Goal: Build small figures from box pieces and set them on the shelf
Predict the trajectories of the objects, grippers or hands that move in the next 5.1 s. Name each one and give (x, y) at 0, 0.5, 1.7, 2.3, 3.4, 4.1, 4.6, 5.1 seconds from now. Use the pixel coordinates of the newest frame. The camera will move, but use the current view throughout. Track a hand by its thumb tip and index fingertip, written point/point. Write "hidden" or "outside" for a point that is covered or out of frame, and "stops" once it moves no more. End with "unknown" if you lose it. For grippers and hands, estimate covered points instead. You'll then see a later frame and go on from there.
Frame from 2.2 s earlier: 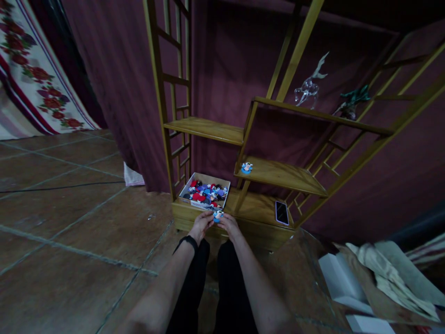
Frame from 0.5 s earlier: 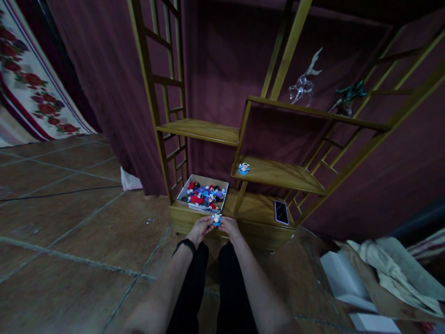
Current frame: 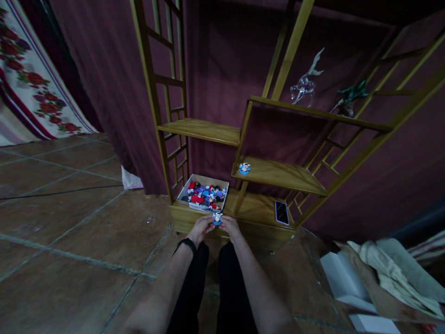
small figurine on a blue base: (218, 218) (217, 218) (221, 217) (221, 216) hidden (245, 159) stops

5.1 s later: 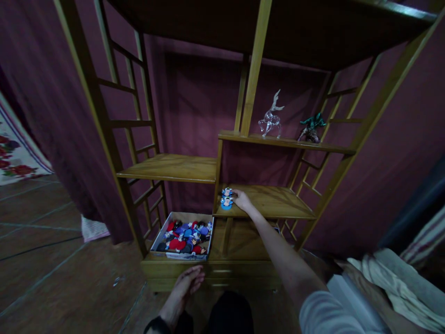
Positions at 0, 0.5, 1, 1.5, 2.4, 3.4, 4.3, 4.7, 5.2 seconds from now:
round light-blue base: hidden hidden hidden hidden hidden (174, 232) (164, 231) stops
left hand: (202, 271)/(201, 268) (198, 270)/(198, 267) (195, 269)/(194, 266) (172, 243)/(171, 237) (173, 231)/(171, 227) (177, 233)/(176, 231) (167, 232)/(167, 226) stops
right hand: (231, 198)/(229, 192) (232, 199)/(229, 192) (235, 195)/(233, 189) (212, 247)/(209, 247) (197, 232)/(198, 230) (177, 238)/(174, 239) (188, 242)/(187, 243) (203, 231)/(201, 233) (200, 227)/(196, 221)

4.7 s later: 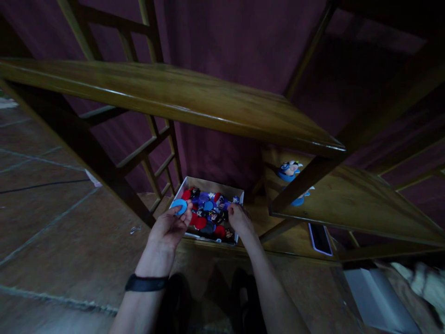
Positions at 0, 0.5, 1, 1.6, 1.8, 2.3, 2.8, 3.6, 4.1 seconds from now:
round light-blue base: (179, 207) (178, 208) (174, 209) (171, 208) (173, 208) (174, 209) (187, 210) (213, 215) (210, 216)
left hand: (183, 209)/(183, 201) (183, 210)/(183, 202) (179, 210)/(180, 201) (177, 210)/(177, 201) (178, 210)/(178, 201) (179, 211)/(179, 201) (189, 210)/(191, 208) (212, 213)/(214, 211) (210, 212)/(209, 214)
right hand: (231, 210)/(227, 212) (225, 203)/(220, 194) (218, 202)/(216, 197) (218, 199)/(213, 195) (230, 202)/(227, 195) (230, 202)/(227, 200) (223, 208)/(223, 202) (222, 213)/(223, 204) (221, 216)/(220, 206)

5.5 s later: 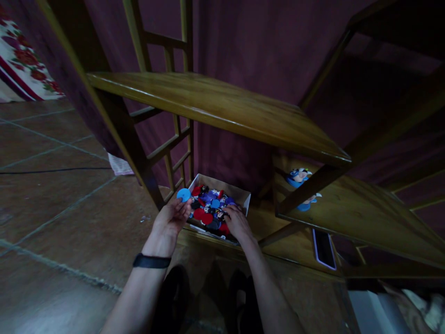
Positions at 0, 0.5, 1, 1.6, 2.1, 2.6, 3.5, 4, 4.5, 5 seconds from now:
round light-blue base: (184, 195) (180, 194) (180, 193) (181, 193) (176, 191) (173, 190) (179, 190) (203, 195) (221, 203) (226, 210)
small light-blue and white figure: hidden hidden hidden hidden hidden hidden (209, 216) (223, 203) (242, 204) (247, 205)
left hand: (183, 202)/(184, 198) (180, 201)/(180, 195) (180, 200)/(181, 194) (181, 200)/(182, 193) (176, 198)/(177, 192) (172, 197)/(172, 193) (178, 196)/(178, 192) (200, 201)/(198, 199) (219, 206)/(218, 203) (223, 212)/(221, 210)
right hand: (227, 216)/(221, 209) (223, 220)/(219, 213) (242, 205)/(240, 198) (245, 204)/(239, 197) (203, 219)/(196, 208) (217, 218)/(211, 219) (208, 215)/(209, 212) (224, 204)/(225, 200) (241, 197)/(241, 203) (250, 197)/(244, 198)

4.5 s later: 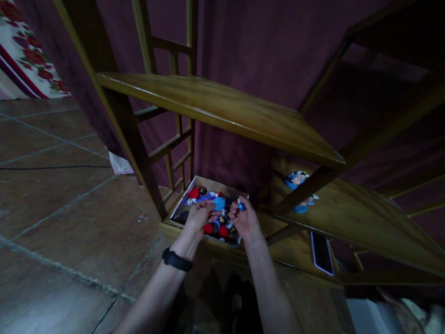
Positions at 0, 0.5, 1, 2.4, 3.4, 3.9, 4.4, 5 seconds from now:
round light-blue base: (219, 203) (224, 211) (221, 211) (219, 212) (220, 213) (217, 214) stops
small light-blue and white figure: (240, 205) (245, 206) (238, 206) (227, 207) (226, 208) (223, 210) stops
left hand: (218, 207)/(216, 203) (221, 213)/(219, 210) (218, 213)/(216, 211) stops
right hand: (239, 198)/(239, 204) (248, 198)/(242, 199) (241, 203)/(241, 198) (226, 211)/(225, 199) (227, 212)/(224, 201) (225, 214)/(220, 204) (225, 216)/(217, 207) (224, 213)/(217, 202)

